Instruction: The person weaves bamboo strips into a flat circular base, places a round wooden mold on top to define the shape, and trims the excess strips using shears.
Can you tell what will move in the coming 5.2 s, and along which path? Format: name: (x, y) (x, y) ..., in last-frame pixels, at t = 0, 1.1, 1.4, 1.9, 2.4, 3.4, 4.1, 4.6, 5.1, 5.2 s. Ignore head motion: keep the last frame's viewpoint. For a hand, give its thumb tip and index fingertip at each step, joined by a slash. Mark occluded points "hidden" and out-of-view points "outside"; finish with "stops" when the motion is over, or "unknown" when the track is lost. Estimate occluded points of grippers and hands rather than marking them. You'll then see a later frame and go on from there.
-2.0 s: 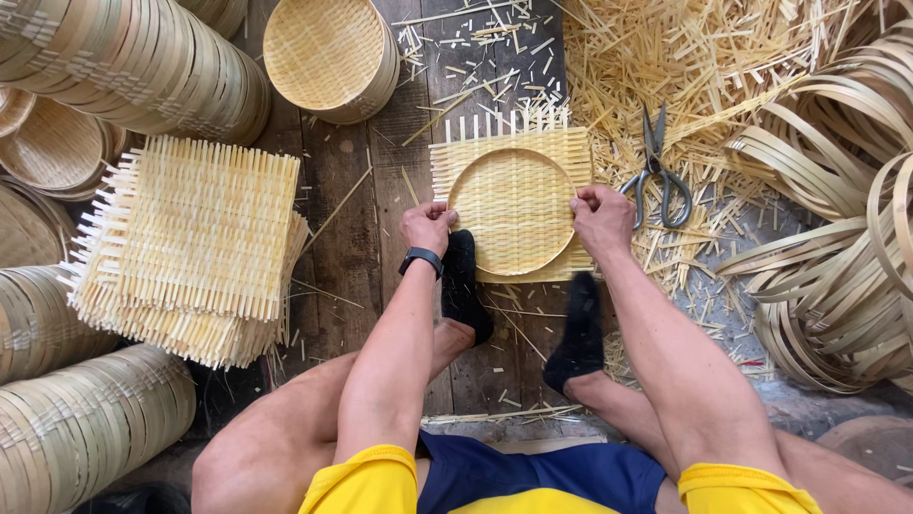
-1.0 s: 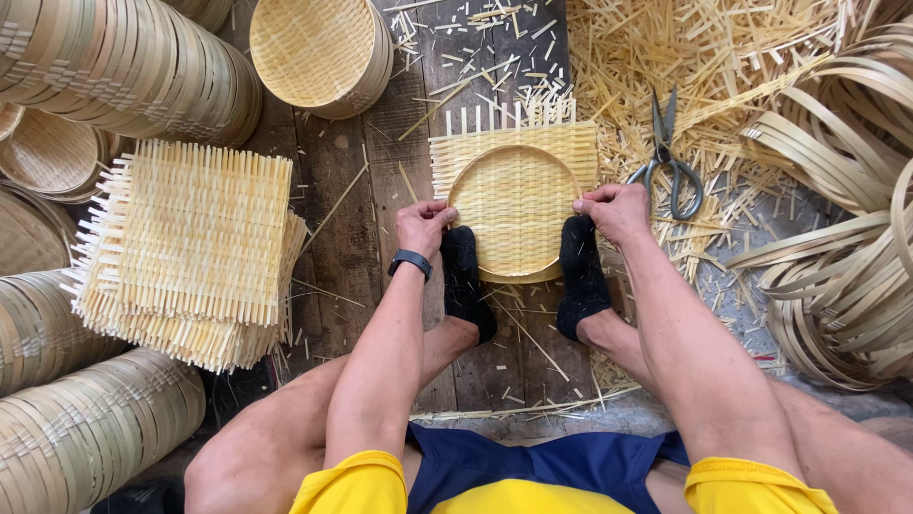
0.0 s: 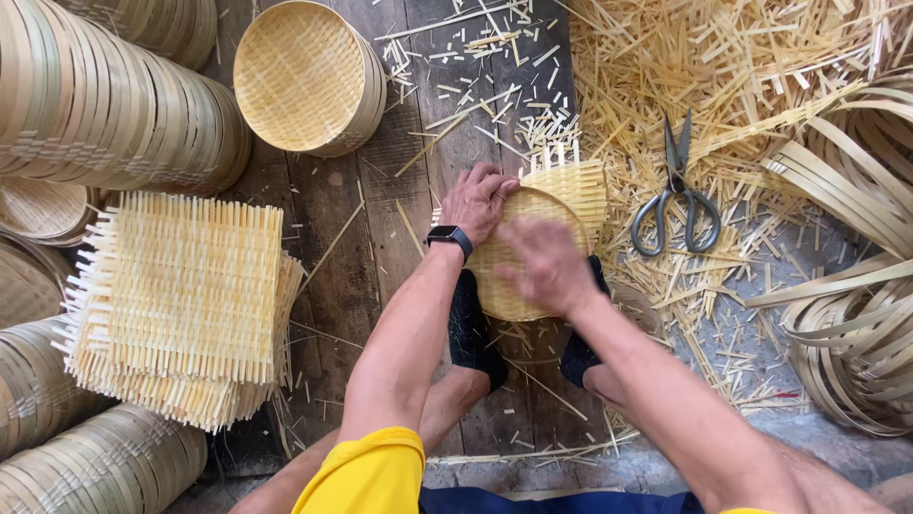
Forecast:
large metal shears: (676, 186) (676, 186) (676, 186) (676, 186) (678, 224) (675, 285) (611, 267) (603, 250) (594, 244) (602, 247)
round wooden mold: hidden hidden hidden hidden (517, 263) (520, 274) (524, 269) (531, 270) (536, 277) (531, 272)
woven bamboo mat (tray base): (528, 246) (517, 265) (517, 250) (516, 256) (519, 273) (521, 276) (525, 273) (531, 275) (532, 282) (525, 278)
left hand: (516, 186)/(510, 183) (510, 184)/(492, 208) (475, 183)/(471, 201) (489, 185)/(484, 198) (502, 317)/(505, 302) (530, 312)/(518, 234) (553, 295)/(502, 233) (544, 308)/(521, 232) (526, 318)/(547, 243) (536, 305)/(537, 233)
right hand: (492, 271)/(503, 229) (551, 193)/(563, 231) (625, 180)/(627, 184) (752, 357)/(755, 367) (654, 271)/(683, 254) (624, 298)/(618, 304) (611, 291)/(645, 266) (605, 264)/(640, 252) (612, 254)/(633, 250) (628, 255)/(643, 256)

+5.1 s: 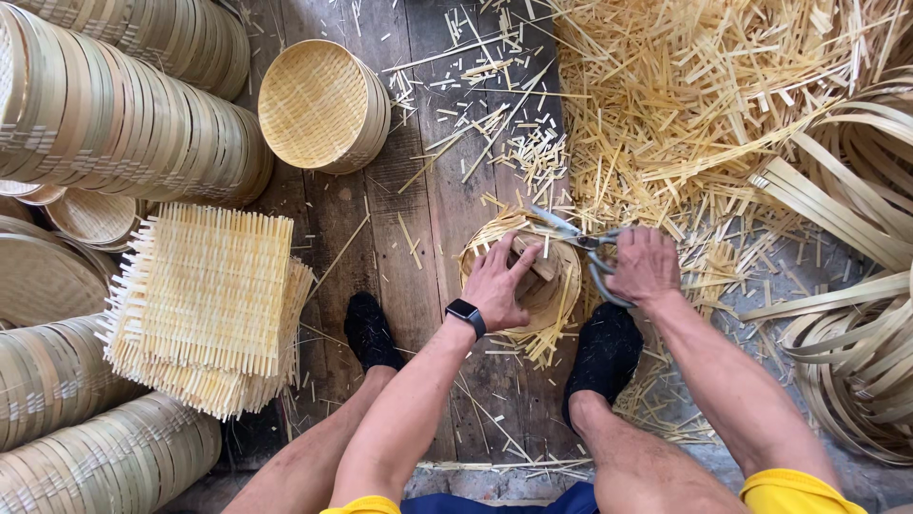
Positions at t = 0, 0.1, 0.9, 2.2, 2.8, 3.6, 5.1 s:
round wooden mold: (529, 276) (524, 270) (522, 275) (519, 279) (516, 277) (519, 281) (511, 290)
left hand: (521, 315)/(538, 242) (530, 303)/(527, 233) (543, 305)/(536, 247) (533, 312)/(508, 239) (542, 307)/(512, 243) (519, 327)/(537, 256) (525, 322)/(543, 300)
right hand: (610, 255)/(632, 251) (628, 257)/(644, 257) (618, 254)/(634, 249) (625, 266)/(638, 257) (618, 259)/(631, 257) (596, 259)/(620, 246) (608, 268)/(631, 256)

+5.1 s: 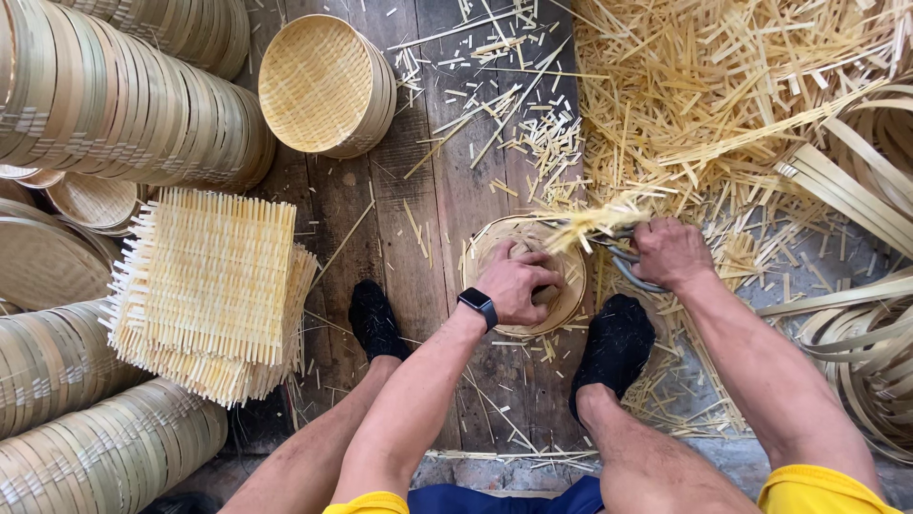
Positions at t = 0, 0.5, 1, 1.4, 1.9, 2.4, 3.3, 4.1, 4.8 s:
large metal shears: (616, 243) (612, 236) (691, 273) (700, 279) (686, 164) (674, 208) stops
round wooden mold: (525, 276) (524, 274) (526, 270) (526, 274) (528, 274) (530, 264) (530, 266) (539, 250) (537, 244)
woven bamboo mat (tray base): (525, 276) (524, 275) (526, 270) (526, 275) (528, 275) (530, 264) (530, 266) (538, 250) (537, 244)
left hand: (539, 309)/(558, 286) (547, 310)/(552, 299) (555, 302)/(555, 288) (557, 304)/(553, 295) (563, 288)/(558, 282) (540, 200)/(529, 194) (488, 229)/(480, 232) (498, 269)/(502, 268) (527, 289)/(531, 284)
right hand: (625, 254)/(650, 242) (629, 234)/(640, 235) (676, 290)/(707, 299) (712, 303)/(728, 295) (667, 166)/(696, 192) (609, 244)/(629, 226) (585, 256)/(600, 252) (588, 256)/(596, 253) (589, 261)/(587, 267)

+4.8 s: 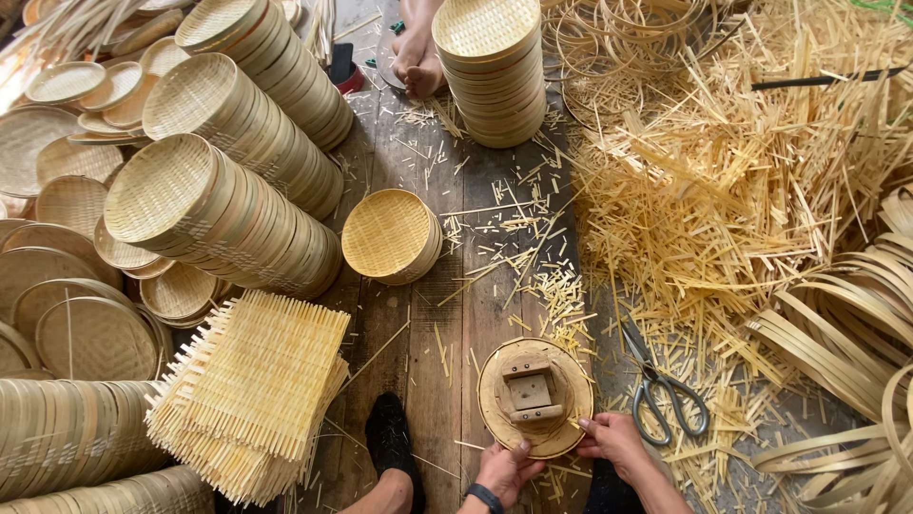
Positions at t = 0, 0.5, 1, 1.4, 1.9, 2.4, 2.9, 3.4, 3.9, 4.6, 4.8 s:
round wooden mold: (535, 397) (558, 377) (564, 372) (568, 395) (556, 388) (551, 405) (542, 390) (534, 375) stops
woven bamboo mat (tray base): (535, 397) (547, 370) (555, 369) (525, 379) (454, 340) (499, 345) (513, 361) (472, 274) (380, 222) (386, 230) (386, 230)
left hand: (525, 439)/(528, 435) (542, 393)/(528, 377) (540, 369)/(536, 352) (492, 354)/(503, 350) (386, 328)/(399, 325) (439, 311)/(449, 309) (564, 384)/(540, 352) (456, 326)/(465, 315) (392, 273)/(400, 260) (371, 328)/(331, 287) (333, 370)/(298, 340)
right hand: (581, 418)/(580, 426) (553, 396)/(588, 366) (561, 397)/(587, 372) (584, 409)/(587, 378) (591, 399)/(579, 375) (581, 409)/(575, 408) (592, 426)/(593, 421) (599, 427)/(600, 426) (600, 427)/(602, 420) stops

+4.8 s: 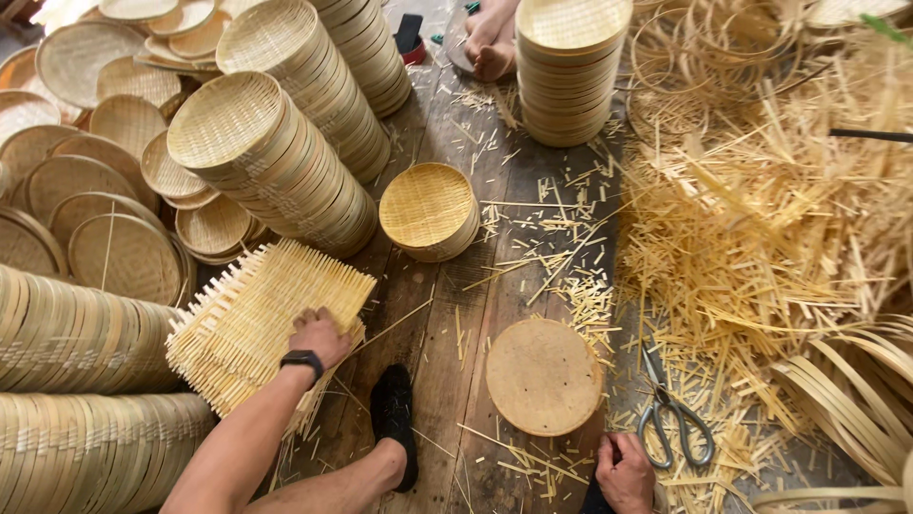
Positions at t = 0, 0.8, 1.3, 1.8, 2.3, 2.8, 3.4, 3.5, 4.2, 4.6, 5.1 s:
square woven bamboo mat: (278, 310) (432, 291) (546, 376) (540, 373) (539, 357) (552, 364) stops
bamboo hoop: hidden hidden hidden outside outside outside outside (861, 423) (601, 290) (643, 414) (625, 456)
left hand: (348, 332)/(320, 297) (437, 326)/(452, 315) (497, 365)/(484, 345) (481, 364)/(465, 357) (485, 357)/(469, 352) (454, 352)/(418, 343) (489, 335)/(470, 312) (557, 336)/(546, 316) (501, 288)/(520, 293) (575, 325)/(579, 332) (542, 291)/(547, 348)
right hand: (605, 439)/(607, 434) (619, 414)/(609, 411) (594, 394)/(600, 394) (593, 399)/(609, 402) (590, 386)/(599, 385) (878, 450)/(908, 451) outside outside (672, 342)/(660, 323) (633, 334)/(636, 315) (579, 358)/(574, 354)

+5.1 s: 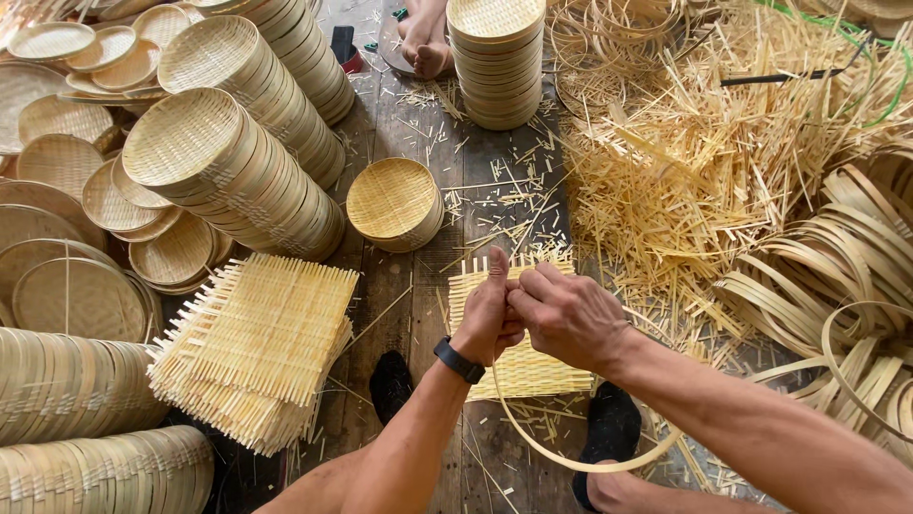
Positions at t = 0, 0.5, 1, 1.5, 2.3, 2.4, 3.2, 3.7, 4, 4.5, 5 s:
bamboo hoop: (588, 383) (519, 238) (520, 300) (514, 327) (525, 267) (516, 272) (517, 309) (503, 331) stops
left hand: (492, 251)/(505, 303) (418, 237)/(440, 248) (445, 244)/(442, 269) (462, 258)/(468, 278) (431, 260)/(461, 267) (430, 263)/(453, 272) (440, 277)/(446, 298) (450, 331)/(443, 318) (451, 336)/(445, 328) stops
right hand: (534, 303)/(529, 300) (612, 230)/(585, 246) (588, 240)/(600, 279) (572, 259)/(560, 291) (604, 251)/(593, 285) (595, 256)/(582, 280) (578, 266)/(575, 290) (550, 318)/(556, 314) (552, 323)/(556, 319) stops

